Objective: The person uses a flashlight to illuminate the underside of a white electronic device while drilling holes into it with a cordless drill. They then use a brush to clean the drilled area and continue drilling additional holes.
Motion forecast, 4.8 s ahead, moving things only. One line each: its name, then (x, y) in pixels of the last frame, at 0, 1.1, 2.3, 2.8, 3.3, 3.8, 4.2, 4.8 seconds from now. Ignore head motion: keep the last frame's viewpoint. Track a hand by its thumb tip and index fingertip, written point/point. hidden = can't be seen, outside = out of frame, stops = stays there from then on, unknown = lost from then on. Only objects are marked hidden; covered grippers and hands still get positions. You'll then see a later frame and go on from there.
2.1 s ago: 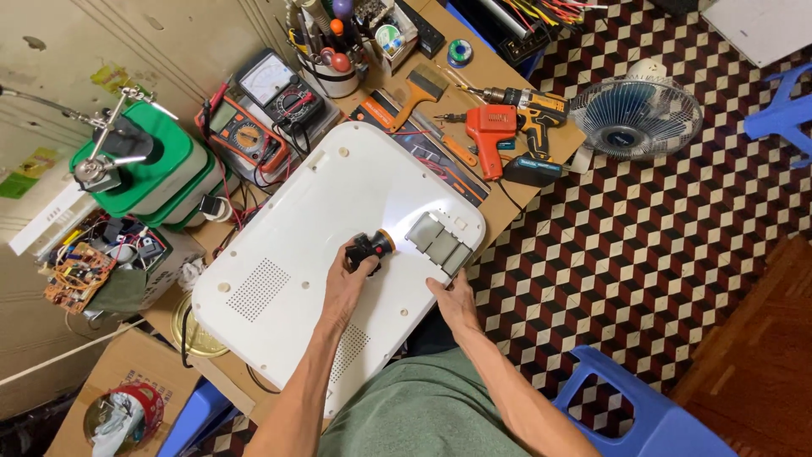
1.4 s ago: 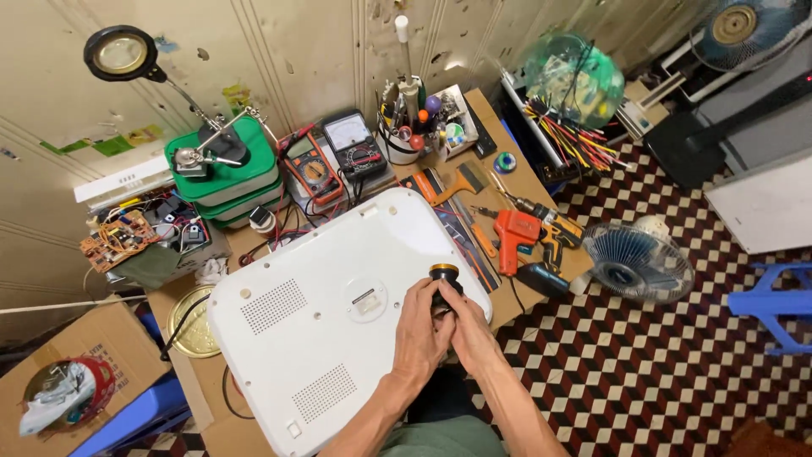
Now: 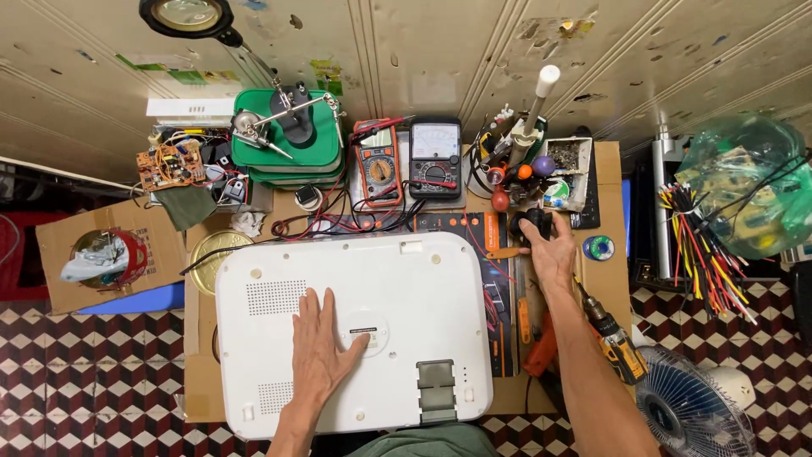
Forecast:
white electronic device: (353, 333) (344, 337) (316, 347) (258, 336) (239, 329) (259, 324) (278, 326) (299, 322)
black and orange flashlight: (534, 225) (494, 223) stops
left hand: (368, 340)/(325, 290) (219, 349)/(192, 345) (195, 348)/(213, 342) (194, 291)/(215, 281) (210, 250)/(242, 238) (231, 240)/(252, 234) (233, 236)/(255, 240) (258, 243)/(264, 246)
right hand: (524, 222)/(535, 213) (481, 302)/(497, 294) (311, 299)/(324, 271) (226, 253)/(234, 235) (220, 262)/(225, 239) (209, 261)/(211, 239) (278, 239)/(294, 234) (287, 253)/(300, 236)

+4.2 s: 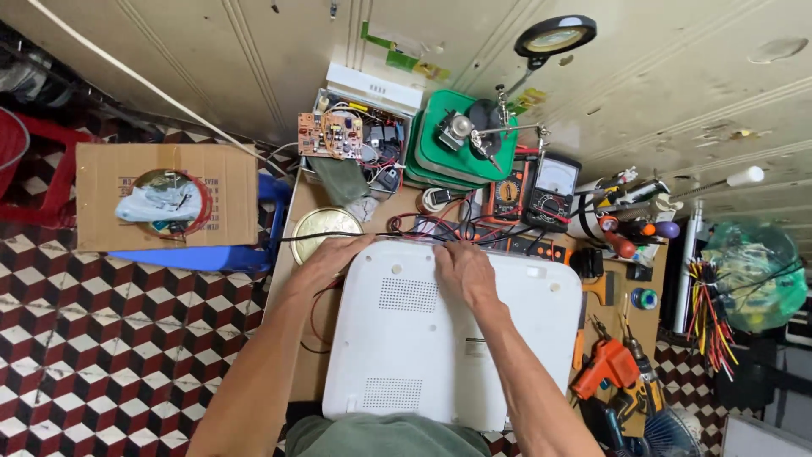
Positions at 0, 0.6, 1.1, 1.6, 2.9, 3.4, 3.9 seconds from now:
white electronic device: (453, 336) (469, 337) (465, 340) (466, 350) (484, 351) (487, 361) (498, 366)
left hand: (368, 236)/(373, 241) (397, 248)/(382, 249) (390, 249)/(377, 250) (493, 247)/(489, 246) (570, 305)/(577, 291) (577, 315)/(585, 301) (559, 360)/(536, 311)
right hand: (430, 250)/(437, 246) (440, 264)/(450, 250) (439, 268)/(450, 254) (552, 269)/(553, 254) (569, 277)/(537, 280) (575, 276)/(543, 278) (590, 291)/(562, 301)

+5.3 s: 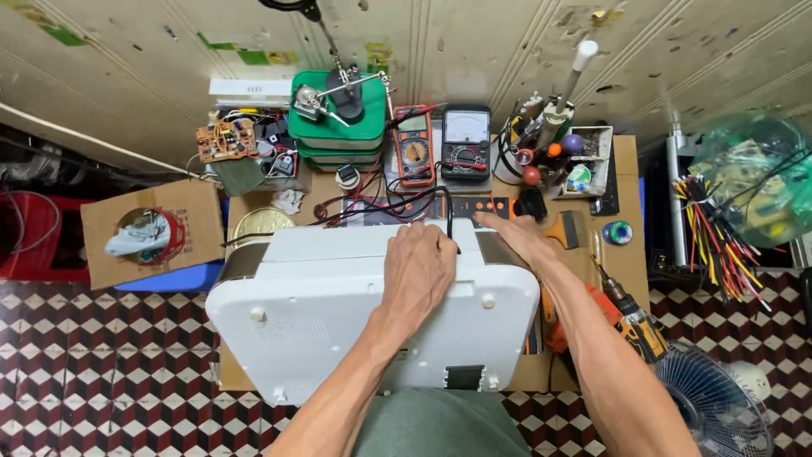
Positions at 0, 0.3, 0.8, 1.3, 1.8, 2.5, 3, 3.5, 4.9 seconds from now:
white electronic device: (376, 317) (377, 316) (372, 301) (378, 289) (381, 291) (378, 310) stops
yellow and black cordless drill: (638, 333) (638, 333) (638, 333) (638, 333) (639, 356) (705, 394) (613, 363) (518, 279) (476, 252)
left hand: (446, 245)/(440, 250) (450, 238)/(442, 246) (449, 206)/(429, 213) (445, 199)/(425, 203) (455, 210)/(436, 213) (449, 221)/(430, 221) (459, 217)/(438, 221) stops
right hand: (479, 218)/(491, 243) (480, 214)/(496, 238) (519, 237)/(503, 240) (510, 299)/(511, 292) (602, 365)/(601, 370) (659, 401)/(667, 406) (564, 369)/(566, 351) (479, 307)/(484, 309) (467, 281)/(485, 264)

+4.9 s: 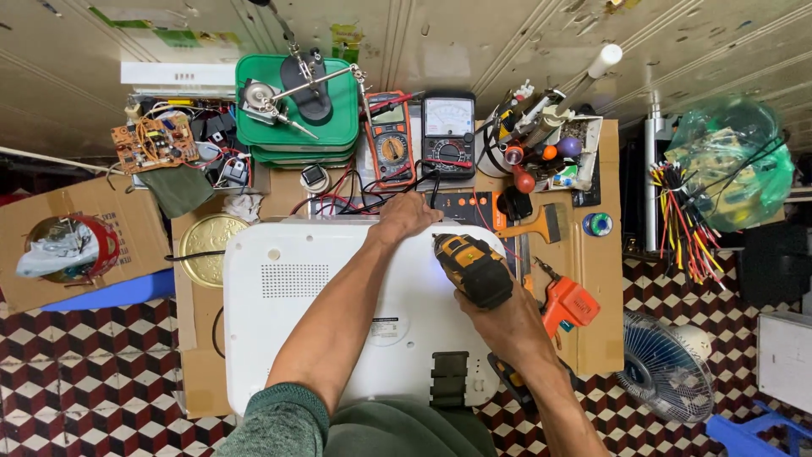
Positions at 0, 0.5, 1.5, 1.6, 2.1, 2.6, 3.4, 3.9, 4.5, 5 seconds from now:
white electronic device: (365, 317) (366, 318) (356, 315) (356, 311) (355, 303) (349, 303) (360, 294) (369, 292) (377, 298) (377, 297)
yellow and black cordless drill: (475, 274) (477, 280) (477, 283) (475, 278) (591, 351) (606, 335) (555, 309) (563, 310) (570, 325) (561, 330)
left hand: (443, 217)/(424, 220) (445, 211)/(423, 220) (439, 224)/(411, 220) (439, 220)/(413, 217) (428, 212)/(412, 210) (421, 210)/(401, 208) (436, 208)/(409, 214) (444, 206)/(414, 216) (466, 230)/(415, 221) (469, 233)/(415, 220)
right hand: (461, 296)/(478, 275) (458, 302)/(473, 298) (464, 311)/(487, 256) (462, 311)/(483, 256) (523, 363)/(526, 347) (531, 342)/(530, 339) (519, 339)/(546, 273) (521, 338)/(549, 281) (529, 360)/(559, 296) (530, 364)/(555, 298)

